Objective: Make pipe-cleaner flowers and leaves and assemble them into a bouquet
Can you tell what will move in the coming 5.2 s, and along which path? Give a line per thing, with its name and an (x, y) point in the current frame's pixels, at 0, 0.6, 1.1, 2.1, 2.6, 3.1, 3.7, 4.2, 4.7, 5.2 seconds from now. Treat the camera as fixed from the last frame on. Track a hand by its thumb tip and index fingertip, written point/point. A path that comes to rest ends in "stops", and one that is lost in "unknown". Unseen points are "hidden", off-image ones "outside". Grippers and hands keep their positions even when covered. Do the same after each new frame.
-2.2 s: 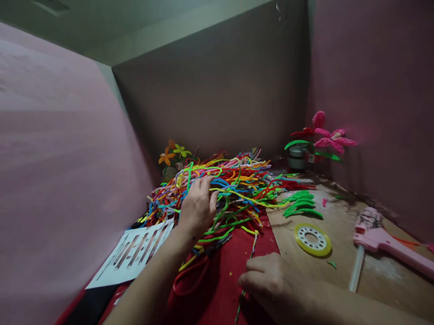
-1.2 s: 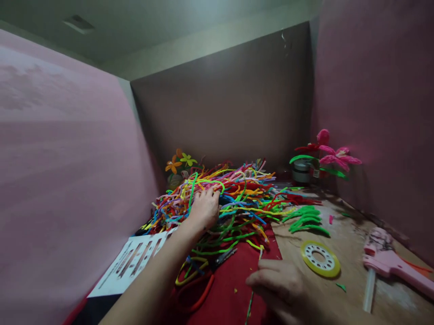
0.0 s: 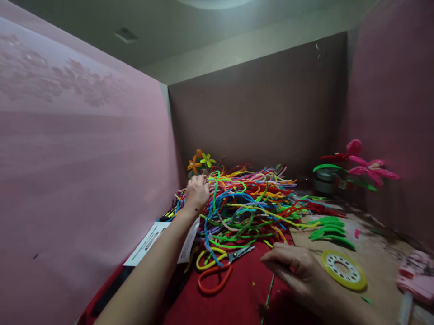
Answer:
left hand: (207, 183)/(207, 178) (229, 186)/(232, 185) (295, 253)/(294, 260) (245, 218)/(247, 215) (241, 214)/(243, 211) (270, 230)/(277, 211) (266, 207)/(267, 203) (257, 202)/(261, 200) (256, 201)/(260, 199) (268, 214)/(270, 203)
right hand: (270, 265)/(265, 272) (281, 265)/(271, 271) (287, 278)/(283, 285) (307, 219)/(307, 225) (290, 210)/(289, 214) (304, 201)/(301, 203) (294, 201)/(293, 201) (298, 214)/(290, 212) (300, 207)/(292, 203) (304, 213)/(295, 210)

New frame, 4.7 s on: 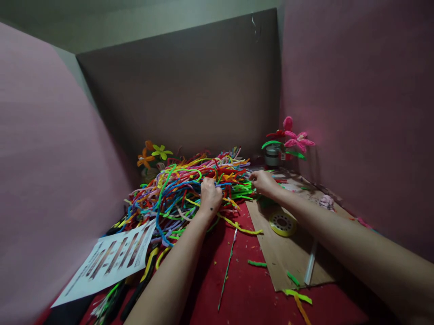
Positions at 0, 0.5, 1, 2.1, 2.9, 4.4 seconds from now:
left hand: (215, 188)/(219, 185) (225, 197)/(227, 187) (220, 195)/(221, 189) (195, 182)/(195, 178) (192, 179)/(198, 178) (194, 183)/(198, 178)
right hand: (254, 184)/(248, 181) (257, 188)/(250, 187) (255, 187)/(252, 190) (223, 207)/(213, 195) (226, 212)/(212, 198) (209, 163)/(207, 165)

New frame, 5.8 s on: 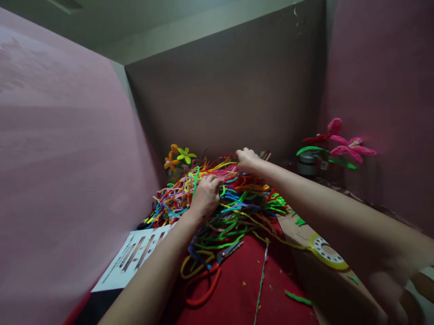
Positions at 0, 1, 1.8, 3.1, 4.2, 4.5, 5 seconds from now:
yellow pipe cleaners: (273, 235) (273, 235) (273, 235) (259, 226) (288, 243) (294, 238) (299, 230)
left hand: (219, 186)/(224, 184) (226, 221)/(232, 220) (223, 222)/(229, 221) (222, 217)/(224, 219) (211, 189)/(215, 187) (206, 167)/(209, 167) (200, 173)/(203, 173)
right hand: (239, 162)/(238, 157) (255, 209)/(247, 209) (258, 211)/(254, 215) (255, 216)/(256, 219) (272, 210)/(276, 211) (275, 210)/(278, 215) (277, 209)/(272, 212)

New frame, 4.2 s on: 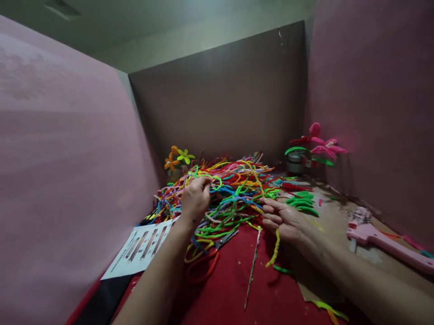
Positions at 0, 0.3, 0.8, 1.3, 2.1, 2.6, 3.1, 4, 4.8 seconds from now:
yellow pipe cleaners: (271, 219) (272, 217) (274, 214) (274, 210) (307, 152) (260, 203) (251, 202) (225, 182) (233, 186)
left hand: (210, 184)/(213, 183) (205, 167)/(207, 167) (199, 172)/(202, 172) (213, 148)/(212, 148) (211, 176)/(215, 176) (178, 173)/(178, 173) (187, 182)/(186, 185) (182, 179)/(179, 183) unknown
right hand: (262, 201)/(266, 201) (264, 200)/(267, 204) (266, 199)/(262, 202) (263, 196)/(261, 197) (303, 139)/(304, 140) (253, 184)/(249, 181) (243, 193)/(240, 190) (221, 174)/(218, 172) (231, 176)/(231, 173)

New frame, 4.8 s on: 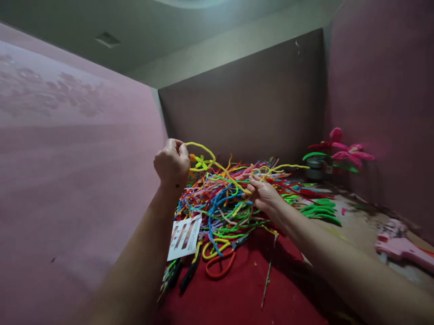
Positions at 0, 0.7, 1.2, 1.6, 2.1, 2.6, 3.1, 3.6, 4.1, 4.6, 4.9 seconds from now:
yellow pipe cleaners: (250, 188) (276, 217) (276, 212) (268, 216) (283, 237) (260, 256) (253, 248) (253, 251) (254, 231) (261, 235) (262, 239)
right hand: (248, 178)/(247, 176) (261, 198)/(264, 206) (271, 198)/(271, 208) (267, 201)/(272, 205) (291, 191)/(298, 199) unknown

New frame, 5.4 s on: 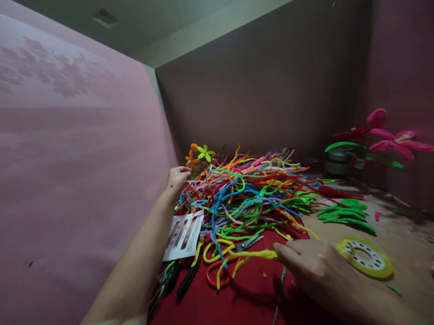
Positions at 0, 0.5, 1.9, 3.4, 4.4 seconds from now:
yellow pipe cleaners: (270, 255) (270, 258) (275, 249) (381, 130) (349, 197)
left hand: (192, 173)/(192, 171) (213, 163)/(214, 161) (287, 155)/(284, 155) (284, 172)/(282, 175) (307, 203)/(295, 206)
right hand: (294, 253)/(282, 262) (290, 259)/(280, 265) (281, 257)/(277, 250) (401, 133)/(399, 134) (330, 207)/(338, 213)

